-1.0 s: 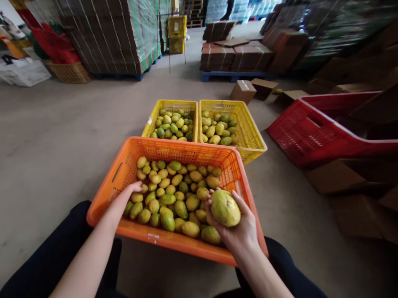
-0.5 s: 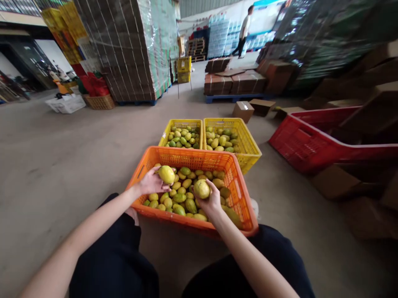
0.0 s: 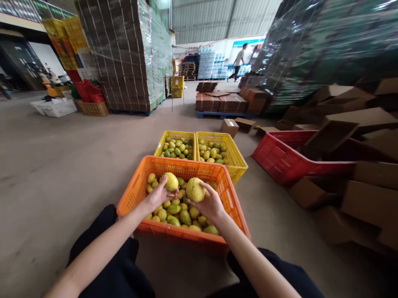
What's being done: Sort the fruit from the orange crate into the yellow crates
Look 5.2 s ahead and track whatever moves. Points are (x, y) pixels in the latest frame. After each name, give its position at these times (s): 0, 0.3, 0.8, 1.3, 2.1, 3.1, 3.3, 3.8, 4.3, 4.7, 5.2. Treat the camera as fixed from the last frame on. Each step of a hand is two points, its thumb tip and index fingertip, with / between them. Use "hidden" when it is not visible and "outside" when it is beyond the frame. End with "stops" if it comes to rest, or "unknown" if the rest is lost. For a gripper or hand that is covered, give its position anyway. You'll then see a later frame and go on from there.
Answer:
large yellow-green lemon: (195, 190) (196, 191) (195, 188) (196, 189) (196, 196) (194, 199) (194, 199) (189, 200) (190, 200) (191, 195) (187, 193)
smaller round yellow lemon: (170, 182) (176, 187) (177, 189) (179, 190) (180, 192) (178, 193) (178, 192) (174, 194) stops
left hand: (168, 174)/(175, 186) (182, 194)/(177, 181) (183, 199)/(179, 184) (187, 201)/(183, 186) (179, 180)/(182, 198) (174, 183)/(181, 197) (174, 183)/(181, 197) (171, 184)/(177, 199) (171, 185)/(178, 200) (179, 191)/(174, 189) (179, 201)/(173, 187)
right hand: (197, 182)/(192, 181) (187, 196)/(197, 181) (188, 194)/(194, 180) (191, 194)/(195, 185) (198, 185)/(192, 188) (197, 190)/(193, 193) (196, 190)/(192, 193) (192, 192)/(187, 194) (192, 191)/(188, 194) (185, 192)/(195, 186) (181, 198)/(186, 185)

